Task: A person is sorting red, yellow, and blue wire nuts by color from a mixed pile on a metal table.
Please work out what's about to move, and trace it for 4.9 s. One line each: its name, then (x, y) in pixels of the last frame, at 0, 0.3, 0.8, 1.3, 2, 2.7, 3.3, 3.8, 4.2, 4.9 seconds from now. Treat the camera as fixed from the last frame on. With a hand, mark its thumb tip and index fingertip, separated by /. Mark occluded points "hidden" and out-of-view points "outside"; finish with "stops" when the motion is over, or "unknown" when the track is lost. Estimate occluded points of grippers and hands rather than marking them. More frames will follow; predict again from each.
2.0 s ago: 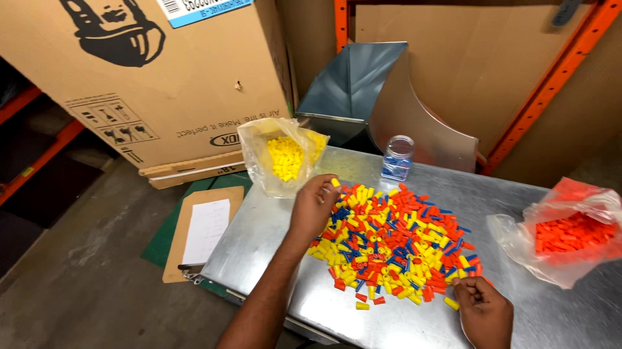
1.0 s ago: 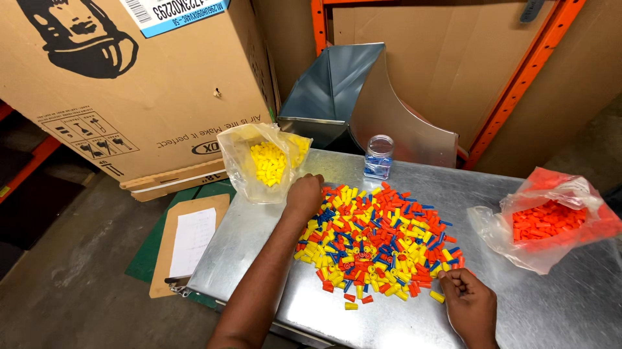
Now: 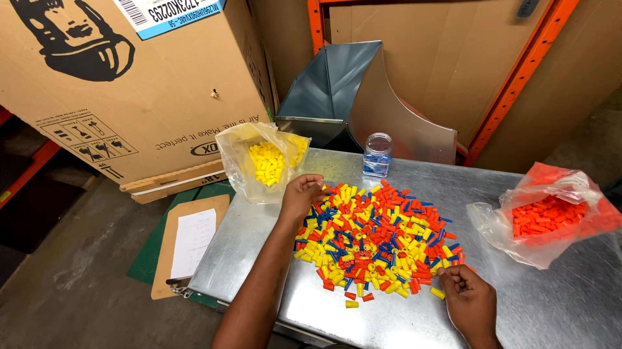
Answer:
yellow wire nut: (324, 187) (292, 176) (269, 175) hidden hidden hidden hidden hidden hidden hidden
yellow wire nut: hidden hidden hidden hidden (327, 184) (421, 222) (269, 164) hidden hidden hidden
left hand: (323, 180)/(323, 177) (294, 175)/(294, 169) (278, 161)/(278, 154) (318, 201)/(324, 191) (322, 184)/(326, 182) (417, 225)/(420, 227) (273, 167)/(271, 162) (324, 178)/(327, 169) (341, 187)/(346, 180) (353, 169)/(357, 167)

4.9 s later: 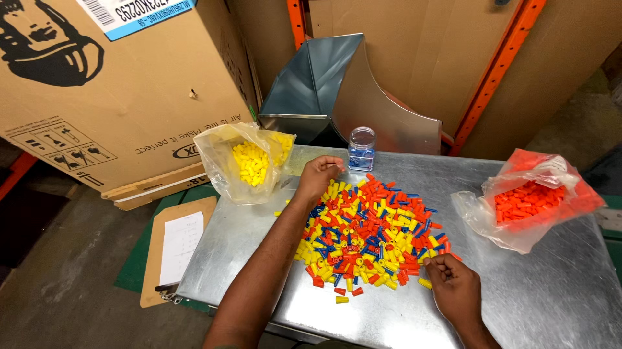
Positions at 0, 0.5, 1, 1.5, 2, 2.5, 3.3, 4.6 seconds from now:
red wire nut: (341, 166) (462, 227) hidden hidden hidden hidden hidden hidden
red wire nut: hidden hidden hidden hidden (320, 170) (392, 205) hidden hidden
left hand: (338, 164)/(343, 162) (465, 237)/(458, 235) (466, 212)/(467, 204) (310, 181)/(312, 178) (318, 166)/(324, 164) (394, 205)/(396, 208) (413, 194)/(419, 198) (335, 192)/(343, 198)

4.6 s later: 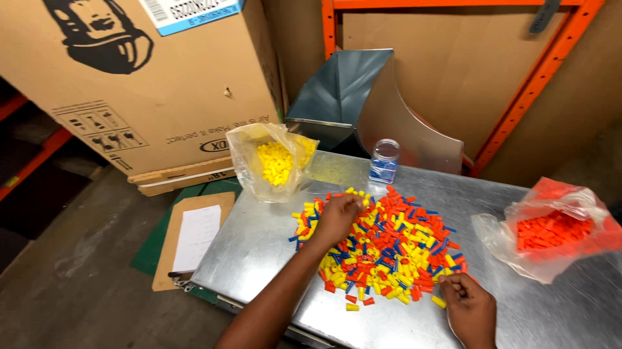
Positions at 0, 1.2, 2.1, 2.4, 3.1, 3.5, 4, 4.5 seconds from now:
yellow wire nut: hidden (313, 209) (282, 179) hidden hidden hidden hidden hidden
red wire nut: hidden hidden hidden hidden hidden hidden (331, 198) (355, 193)
left hand: (358, 200)/(365, 207) (309, 211)/(313, 199) (288, 179)/(284, 179) (292, 184)/(291, 179) (329, 195)/(329, 187) (330, 196)/(332, 190) (331, 199)/(334, 196) (355, 195)/(355, 190)

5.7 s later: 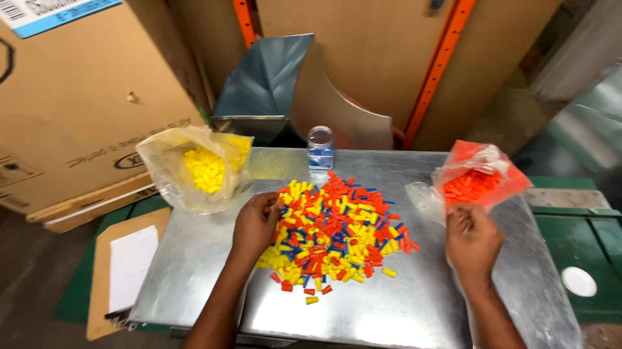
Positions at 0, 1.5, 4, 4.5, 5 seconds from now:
left hand: (280, 204)/(277, 196) (283, 173)/(288, 168) (474, 328)/(491, 330) (362, 213)/(358, 208) (299, 177)/(297, 167)
right hand: (456, 213)/(453, 209) (394, 242)/(394, 241) unknown

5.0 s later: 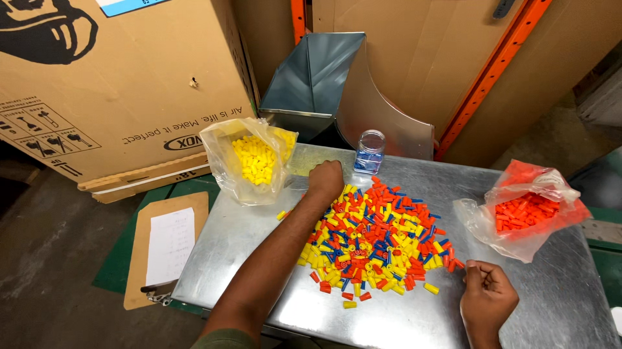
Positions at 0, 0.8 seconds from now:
left hand: (340, 181)/(338, 171) (239, 152)/(240, 141)

